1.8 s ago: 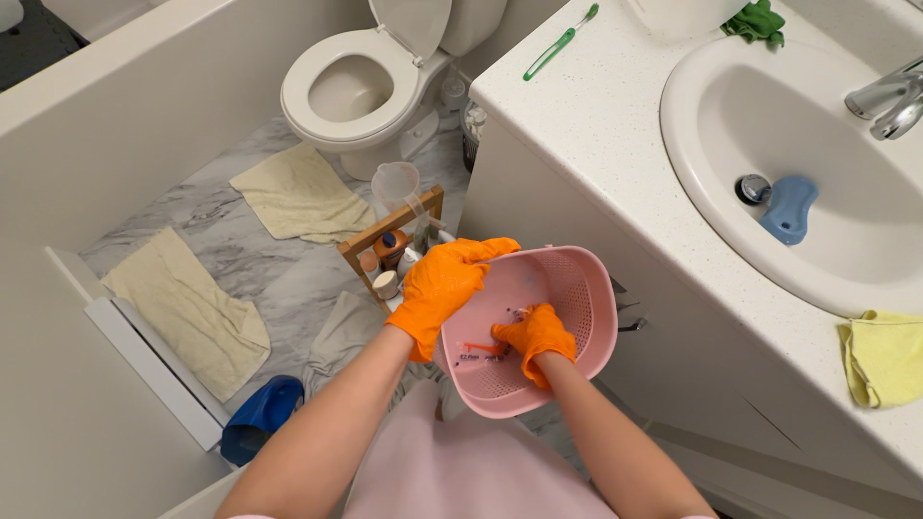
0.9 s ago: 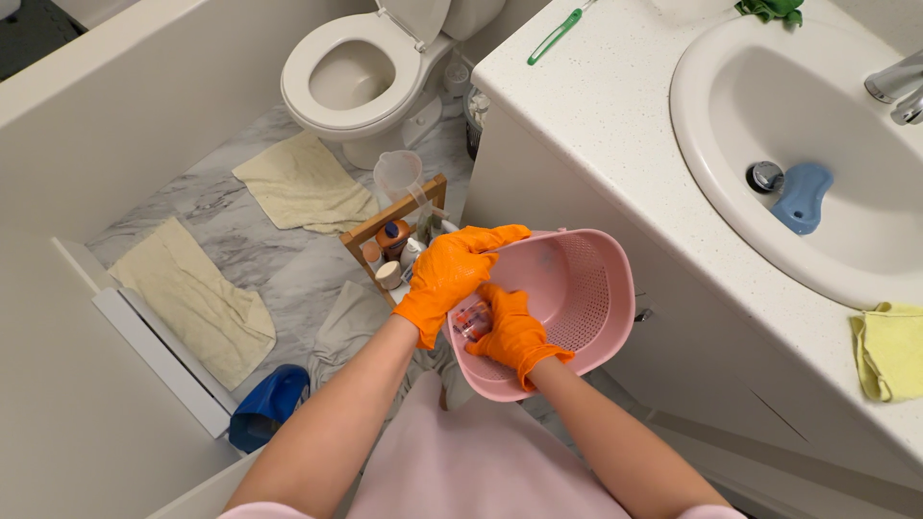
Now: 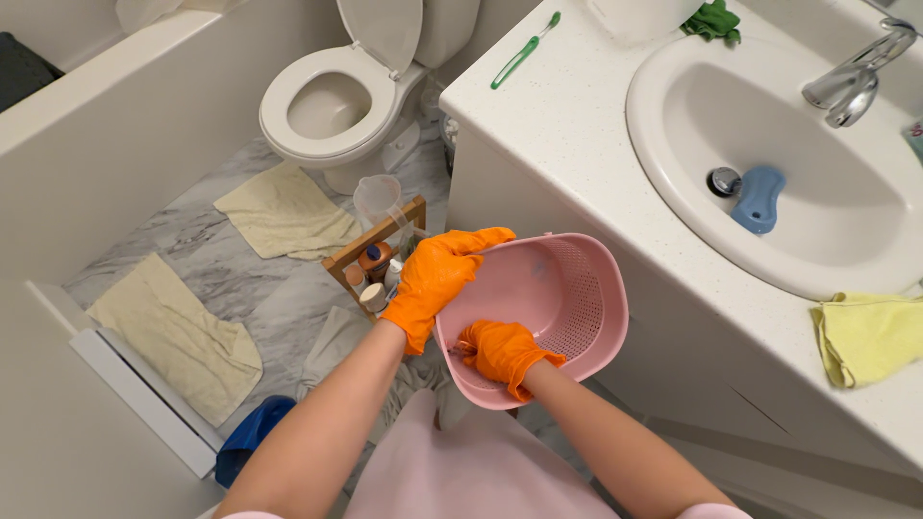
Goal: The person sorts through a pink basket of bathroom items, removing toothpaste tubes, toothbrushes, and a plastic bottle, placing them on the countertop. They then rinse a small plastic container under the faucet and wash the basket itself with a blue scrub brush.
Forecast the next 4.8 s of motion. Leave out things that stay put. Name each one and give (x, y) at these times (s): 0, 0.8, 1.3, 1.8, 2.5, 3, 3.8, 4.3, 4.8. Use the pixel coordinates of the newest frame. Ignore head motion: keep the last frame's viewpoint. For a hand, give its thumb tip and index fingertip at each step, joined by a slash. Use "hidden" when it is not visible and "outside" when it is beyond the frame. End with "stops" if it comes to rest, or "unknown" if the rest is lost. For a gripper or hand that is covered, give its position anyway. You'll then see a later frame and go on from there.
pink perforated plastic basket: (534, 314) (618, 283) (702, 186) (675, 103) (639, 60) (629, 57) stops
bunch of wrapped orange dental picks: (463, 349) (551, 355) outside (920, 147) (819, 162) (824, 159) (783, 160) (780, 159) (773, 158)
left hand: (474, 263)/(496, 239) (609, 204)/(641, 170) (717, 106)/(748, 52) (668, 12)/outside outside (916, 20)/(892, 67) (861, 46)/(851, 79) (764, 147)/(772, 155) (777, 143)/(785, 153)
right hand: (466, 357)/(465, 345) (557, 352)/(548, 349) outside outside (824, 146)/(810, 152) (810, 144)/(793, 162) (784, 154)/(772, 168) (790, 152)/(773, 152) (762, 156)/(749, 168)

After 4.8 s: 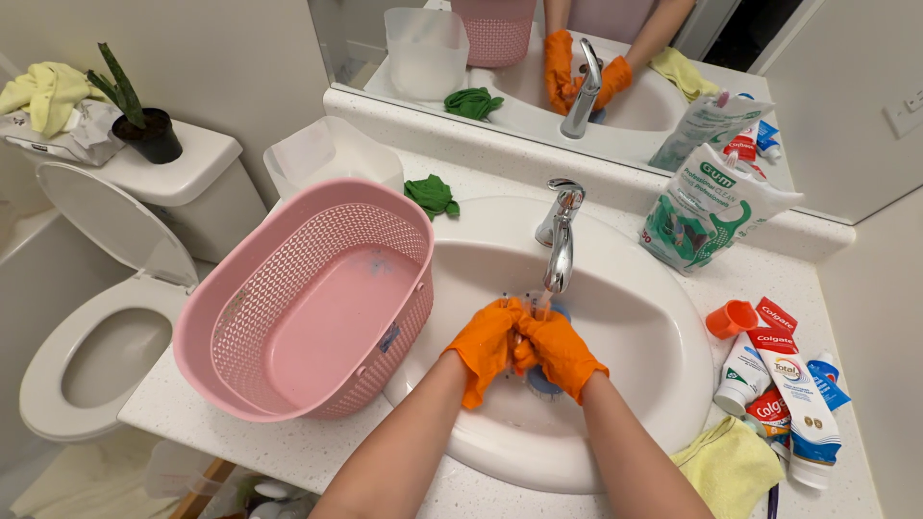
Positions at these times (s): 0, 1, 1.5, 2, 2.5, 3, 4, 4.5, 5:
bunch of wrapped orange dental picks: (528, 317) (541, 315) (536, 308) (534, 314) (546, 325) (537, 319) (552, 303) (552, 324) (544, 319)
left hand: (521, 307)/(533, 313) (535, 309)/(539, 313) (535, 295)/(541, 298) (533, 294)/(546, 298) (542, 303)/(558, 305) (543, 313)/(549, 306) (548, 318)/(543, 315) (547, 309)/(536, 309) (544, 323)/(529, 330)
right hand: (519, 315)/(515, 328) (560, 299)/(548, 304) (557, 300)/(547, 308) (551, 311)/(548, 309) (566, 300)/(566, 297) (557, 303)/(550, 307) (542, 296)/(538, 296) (564, 302)/(547, 294) (562, 302)/(536, 289)

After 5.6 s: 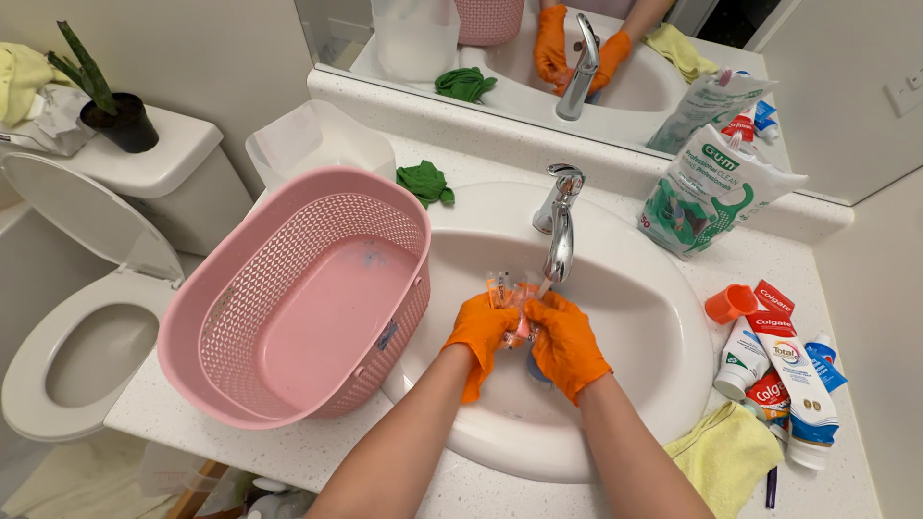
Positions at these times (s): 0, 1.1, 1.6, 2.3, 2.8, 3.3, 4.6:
bunch of wrapped orange dental picks: (513, 304) (551, 312) (551, 322) (534, 307) (519, 304) (517, 311) (521, 291)
left hand: (518, 312)/(520, 303) (533, 301)/(555, 309) (545, 327)/(564, 310) (536, 316)/(547, 315) (513, 301)/(529, 300) (509, 304)/(525, 308) (520, 288)/(527, 283)
right hand: (533, 304)/(521, 289) (566, 304)/(560, 283) (565, 311)/(558, 297) (554, 293)/(542, 287) (547, 293)/(528, 287) (557, 288)/(529, 292) (557, 285)/(540, 277)

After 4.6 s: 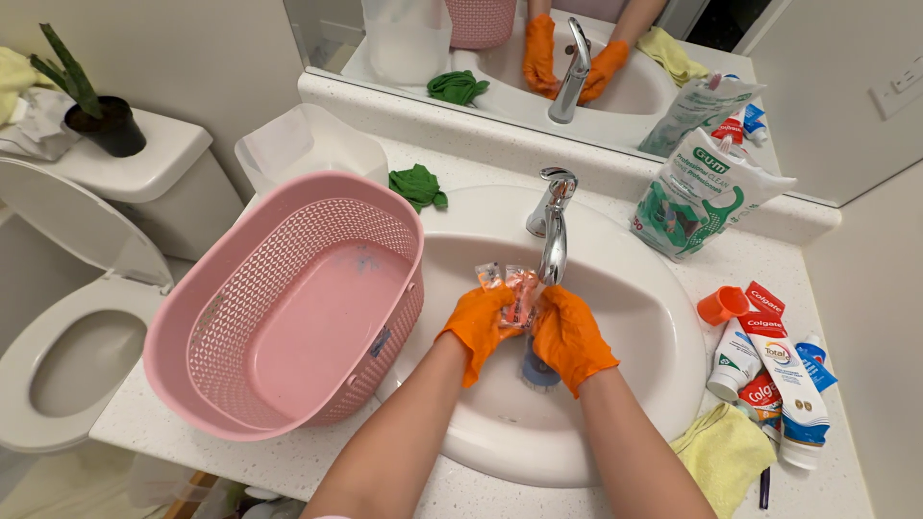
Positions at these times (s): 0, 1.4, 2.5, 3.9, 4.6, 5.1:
bunch of wrapped orange dental picks: (511, 293) (520, 302) (520, 303) (477, 292) (550, 374) (733, 485)
chrome faucet lever: (558, 177) (558, 177) (558, 177) (519, 218) (546, 185) (546, 185)
left hand: (509, 290)/(516, 285) (514, 289)/(522, 291) (507, 293)/(511, 276) (491, 290)/(497, 291) (537, 341)/(536, 349) (689, 470)/(676, 467)
right hand: (546, 287)/(529, 278) (544, 298)/(536, 287) (544, 295)/(550, 291) (510, 152)/(486, 169) (563, 344)/(555, 353) (717, 447)/(722, 443)

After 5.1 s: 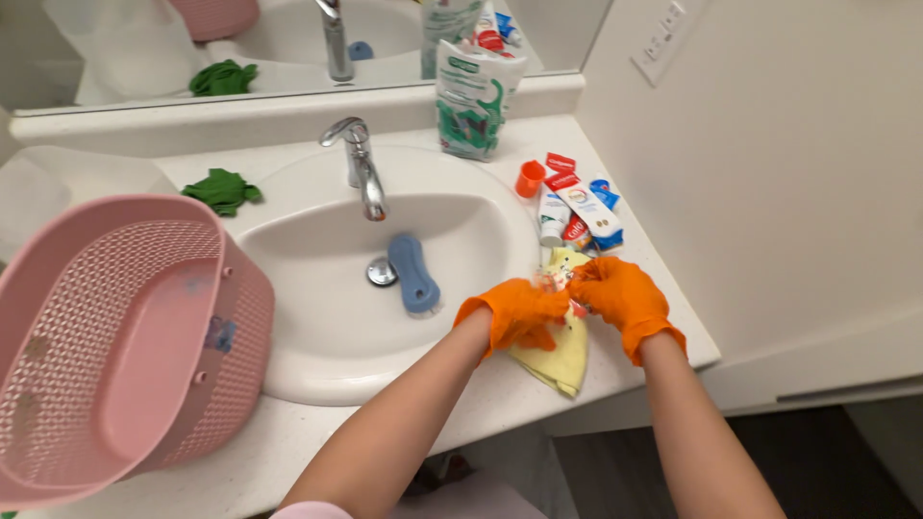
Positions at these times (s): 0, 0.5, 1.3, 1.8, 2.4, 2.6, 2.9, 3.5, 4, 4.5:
pink perforated plastic basket: (123, 346) (123, 346) (123, 346) (123, 346) (157, 310) (162, 303) (167, 301) (176, 294) (188, 287) (236, 302)
small purple wrapper: (219, 334) (219, 334) (219, 334) (245, 313) (269, 292) (268, 288) (273, 285) (300, 280) (358, 286) (389, 223)
left hand: (563, 308)/(559, 313) (562, 345)/(563, 351) (469, 279)/(450, 254) (191, 325)/(225, 292) (239, 333)/(264, 318) (237, 325)/(266, 317) (244, 321)/(273, 316) (278, 312)/(298, 303) (284, 295)/(296, 299) (341, 337)/(362, 322)
right hand: (575, 282)/(579, 279) (585, 280)/(588, 274) (518, 287)/(520, 261) (307, 293)/(295, 284) (283, 312)/(287, 278) (281, 307)/(285, 276) (284, 302)/(281, 284) (311, 267)/(309, 268) (383, 297)/(366, 283) (412, 229)/(386, 214)

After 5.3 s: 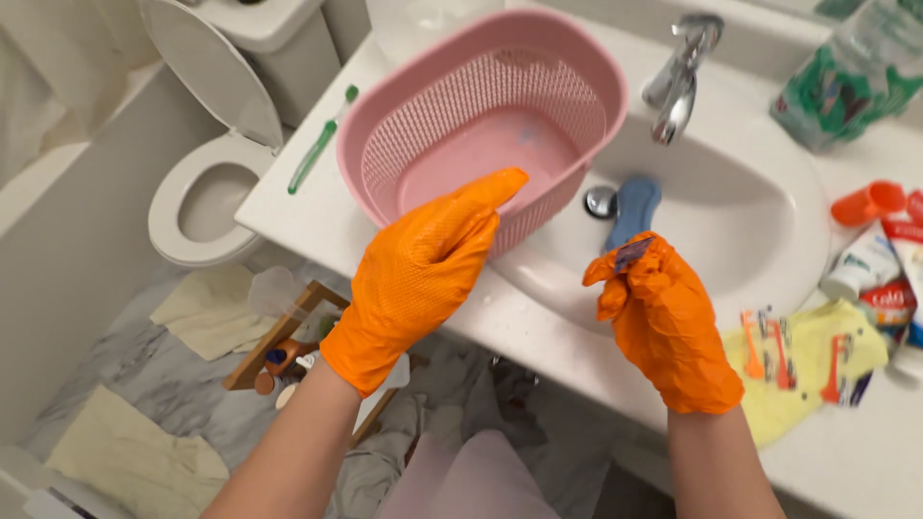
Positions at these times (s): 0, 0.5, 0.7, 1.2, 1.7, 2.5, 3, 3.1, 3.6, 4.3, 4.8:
pink perforated plastic basket: (480, 133) (480, 133) (480, 133) (480, 133) (480, 133) (530, 163) (577, 155) (593, 155) (553, 125) (549, 91) (530, 95)
small purple wrapper: (632, 254) (516, 414) (513, 405) hidden hidden hidden hidden hidden hidden hidden hidden
blue scrub brush: (633, 211) (633, 211) (633, 211) (633, 211) (633, 211) (633, 211) (643, 232) (645, 237) (654, 259) (704, 210) (675, 234)
left hand: (493, 226)/(509, 178) (469, 355)/(489, 322) (434, 369)/(450, 338) (422, 379)/(426, 352) (377, 381)/(396, 339) (467, 146)/(447, 106) (456, 144)/(477, 40) (469, 132)/(500, 29) (456, 97)/outside (458, 69)/outside (442, 71)/outside
right hand: (646, 259)/(624, 260) (536, 419)/(527, 410) (518, 420)/(514, 415) (492, 412)/(499, 394) (550, 454)/(519, 423) (713, 182)/(684, 175) (614, 199)/(630, 176) (600, 193)/(620, 170) (634, 212)/(659, 192) (722, 185)/(682, 194) (660, 234)/(676, 207)

